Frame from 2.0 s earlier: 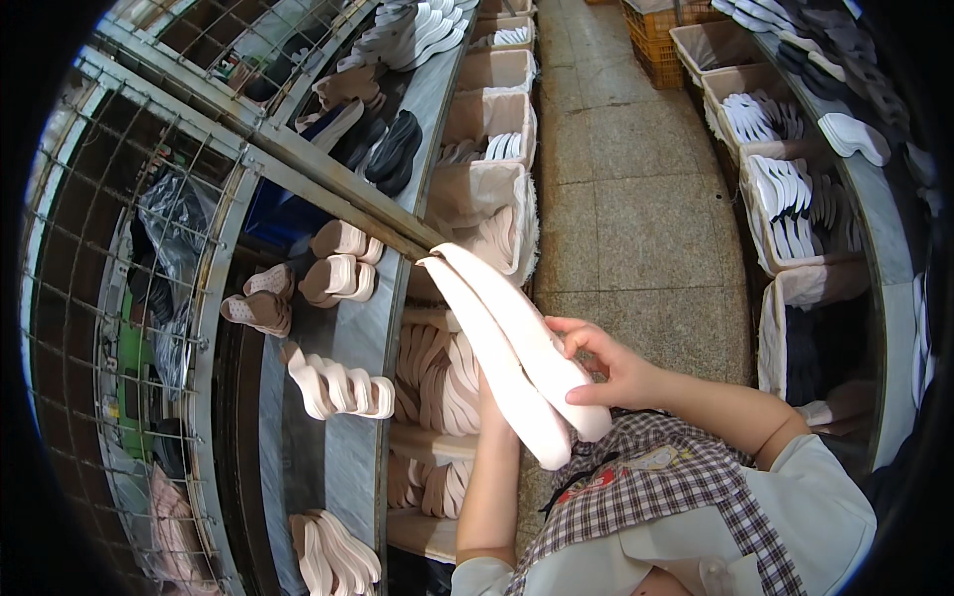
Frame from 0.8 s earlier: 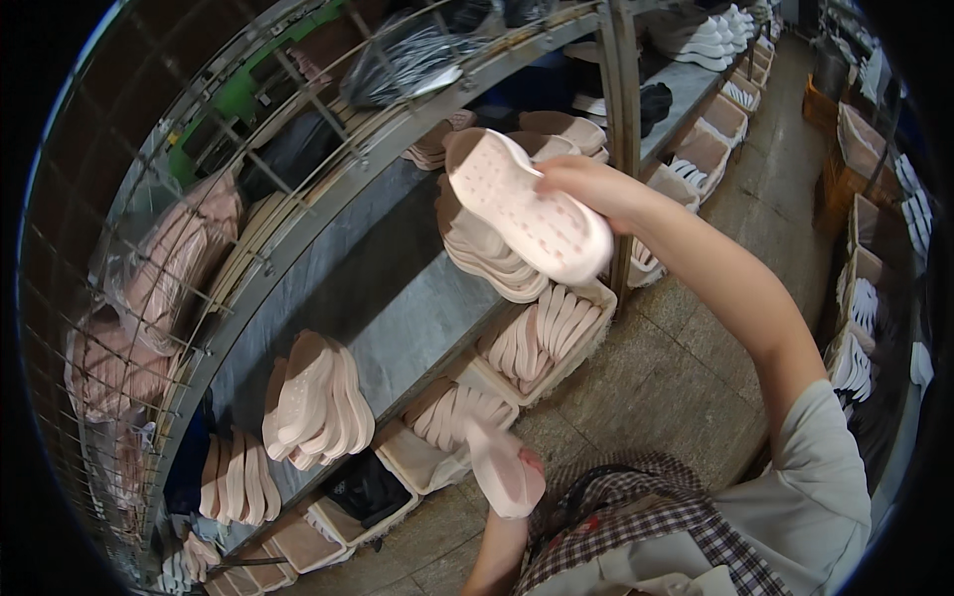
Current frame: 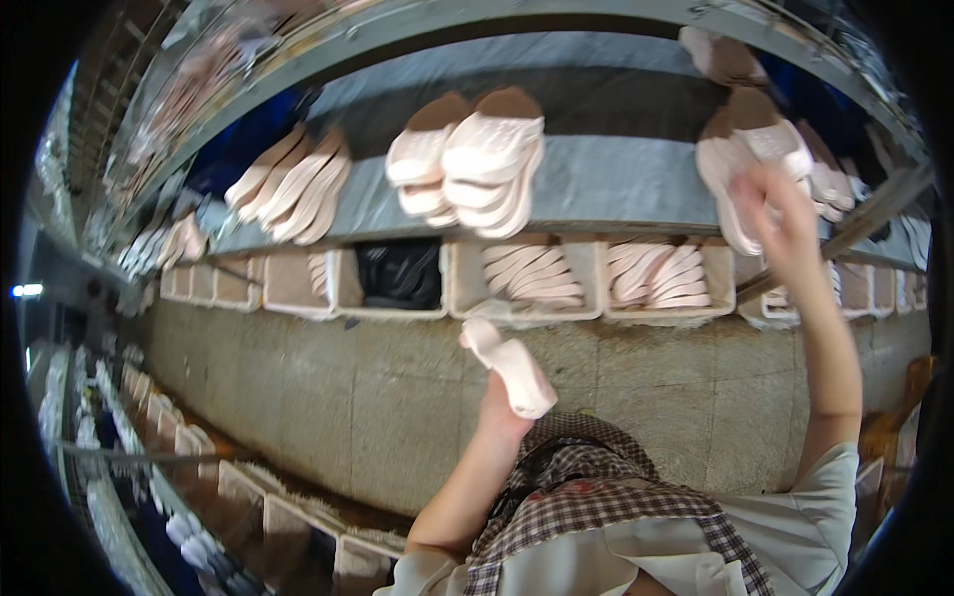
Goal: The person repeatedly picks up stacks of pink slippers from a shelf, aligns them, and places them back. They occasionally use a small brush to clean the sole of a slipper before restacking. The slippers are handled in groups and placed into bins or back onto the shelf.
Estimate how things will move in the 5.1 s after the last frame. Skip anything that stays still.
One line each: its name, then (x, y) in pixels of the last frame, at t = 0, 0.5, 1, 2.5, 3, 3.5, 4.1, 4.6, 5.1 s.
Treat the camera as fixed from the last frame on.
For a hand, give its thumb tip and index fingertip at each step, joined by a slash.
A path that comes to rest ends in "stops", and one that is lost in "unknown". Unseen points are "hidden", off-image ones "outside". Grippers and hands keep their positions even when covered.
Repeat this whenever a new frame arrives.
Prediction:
pink perforated slipper sole: (508, 367) (366, 384) (246, 397) (197, 327) (194, 332) (189, 326) stops
small white brush: hidden (221, 226) (221, 226) (210, 198) (212, 202) (168, 297) stops
left hand: (500, 358)/(507, 339) (379, 402)/(390, 391) (244, 409)/(226, 397) (187, 315)/(193, 309) stops
right hand: (740, 197)/(738, 177) (369, 400)/(354, 354) (244, 375)/(235, 358) (215, 196)/(220, 193) (216, 200)/(222, 195) (179, 297)/(177, 292) stops

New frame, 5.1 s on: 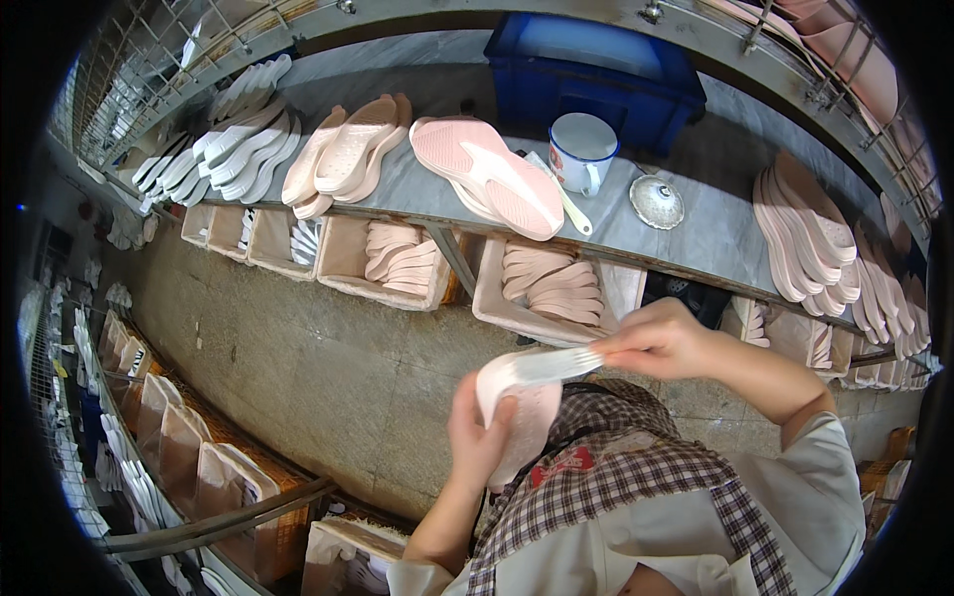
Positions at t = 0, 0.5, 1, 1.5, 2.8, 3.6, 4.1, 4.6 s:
pink perforated slipper sole: (519, 417) (527, 416) (495, 413) (520, 415) (505, 407) (436, 389) (423, 369) (670, 372)
small white brush: (560, 364) (537, 379) (607, 316) (562, 373) (606, 341) (644, 206) (615, 197) (711, 246)
left hand: (512, 397)/(493, 370) (519, 403)/(497, 374) (487, 401)/(464, 374) (515, 399)/(496, 372) (507, 401)/(484, 372) (377, 391)/(375, 350) (365, 361)/(380, 328) (699, 377)/(688, 339)
right hand: (607, 368)/(592, 355) (607, 371)/(593, 359) (636, 321)/(625, 310) (610, 370)/(595, 356) (637, 349)/(626, 335) (659, 236)/(648, 233) (604, 218)/(603, 214) (714, 462)/(714, 435)

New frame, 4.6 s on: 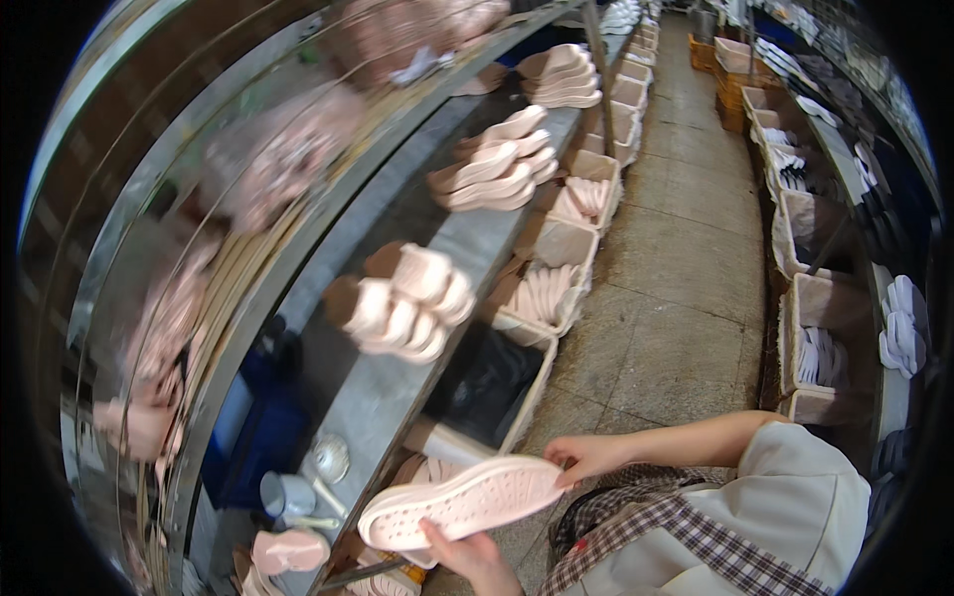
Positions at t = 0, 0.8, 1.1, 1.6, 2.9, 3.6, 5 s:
pink perforated slipper sole: hidden (553, 61) (553, 61) (553, 61) (639, 84) (640, 168) (595, 209)
pink perforated slipper sole: (462, 502) (686, 223) (645, 156) (537, 79) (567, 98) stops
stack of pink slipper soles: (560, 77) (560, 77) (560, 77) (560, 77) (656, 86) (623, 156) (587, 187)
left hand: (425, 527)/(412, 506) (673, 223)/(663, 203) (629, 153)/(619, 139) (540, 78)/(545, 76) (624, 77)/(616, 79) (604, 176)/(592, 181) (561, 209)/(552, 208)
right hand: (564, 487)/(545, 470) (713, 173)/(708, 161) (661, 102)/(655, 91) (603, 75)/(599, 85) (653, 77)/(642, 91) (644, 155)/(645, 157) (597, 186)/(599, 183)

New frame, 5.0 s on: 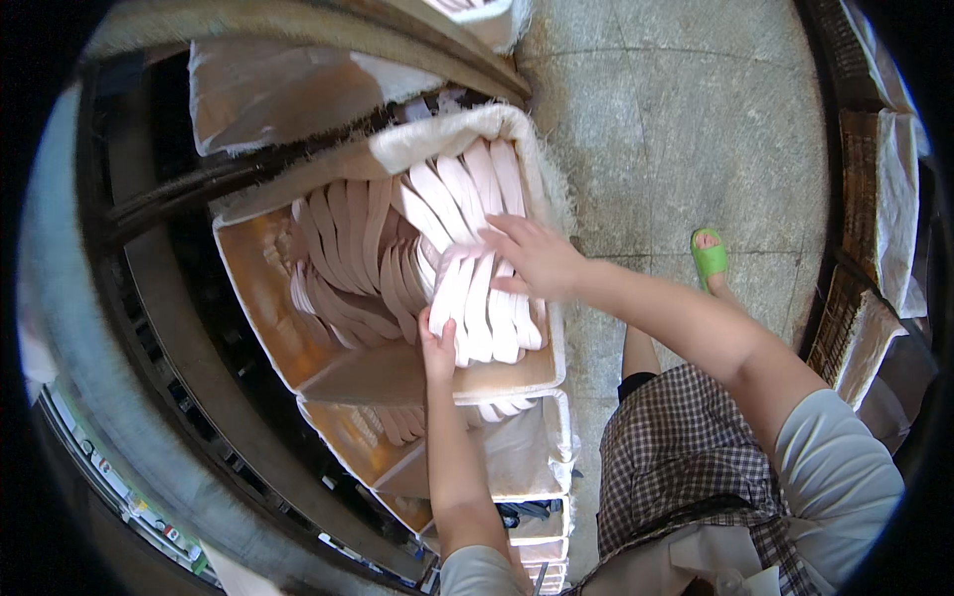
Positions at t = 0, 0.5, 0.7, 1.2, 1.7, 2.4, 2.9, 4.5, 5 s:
stack of pink slipper soles: (480, 305) (478, 353) stops
stack of pink slipper soles: (92, 387) (92, 387) (92, 387) (92, 378) (131, 512) hidden hidden hidden hidden
left hand: (452, 322)/(432, 308) outside/(707, 553) unknown
right hand: (502, 276)/(498, 236) (741, 375)/(740, 361) (769, 353)/(768, 343) (769, 400)/(773, 391) (777, 370)/(768, 339) unknown

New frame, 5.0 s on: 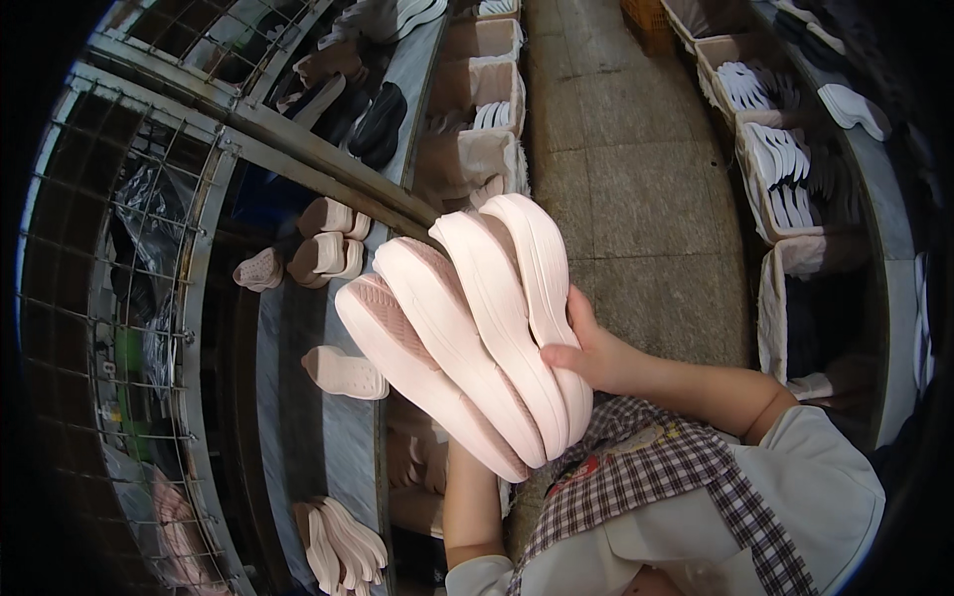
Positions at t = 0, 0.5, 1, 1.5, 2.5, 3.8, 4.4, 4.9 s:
stack of pink slipper soles: (480, 334) (478, 331) (510, 324) (543, 305) (538, 357) (496, 373) (468, 386) (513, 321)
pink slipper sole: (425, 378) (432, 382) (452, 403) (508, 376) (483, 387) (477, 412) (438, 424) (442, 416)
left hand: (473, 315)/(491, 291) (459, 330)/(470, 302) (458, 358)/(463, 323) (518, 363)/(504, 324) (485, 376)/(498, 343) (479, 424)/(477, 372) (453, 403)/(464, 359) (426, 413)/(448, 368)
right hand: (539, 350)/(550, 278) (540, 381)/(544, 296) (553, 368)/(543, 284) (564, 354)/(541, 283) (560, 307)/(526, 277) (598, 367)/(565, 335) (539, 388)/(508, 345) (555, 324)/(511, 305)

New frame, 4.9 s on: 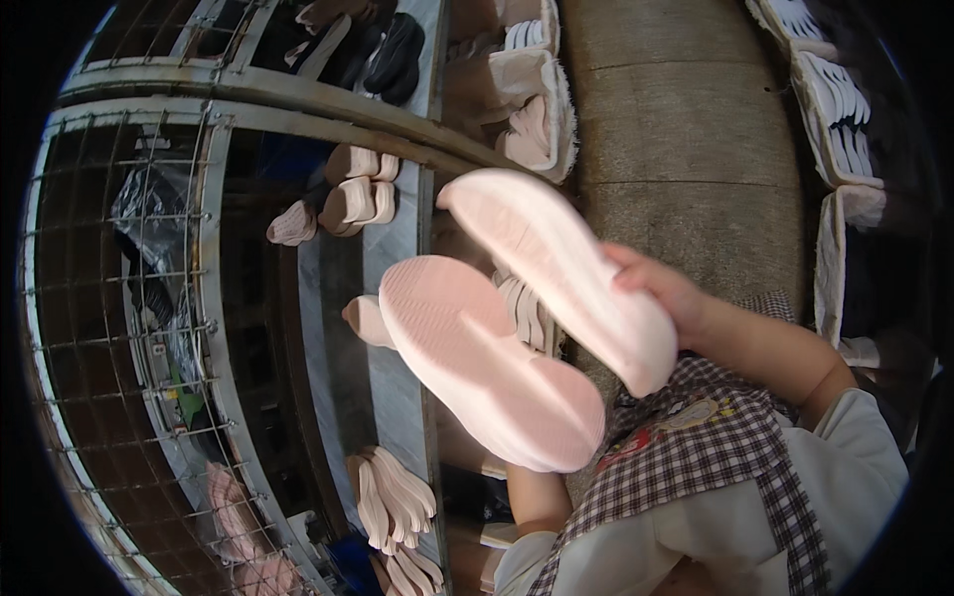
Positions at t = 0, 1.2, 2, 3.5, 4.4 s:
stack of pink slipper soles: (563, 276) (574, 299) (581, 304) (627, 379) (515, 267)
pink slipper sole: (489, 365) (454, 369) (351, 207) (357, 210) hidden
left hand: (469, 372)/(492, 321) (464, 356)/(482, 309) (381, 209)/(341, 212) (555, 416)/(560, 379) (506, 303)/(482, 283)
right hand: (613, 283)/(561, 253) (636, 269)/(586, 269) (604, 276)/(584, 254) (598, 330)/(608, 346) (691, 350)/(695, 352)

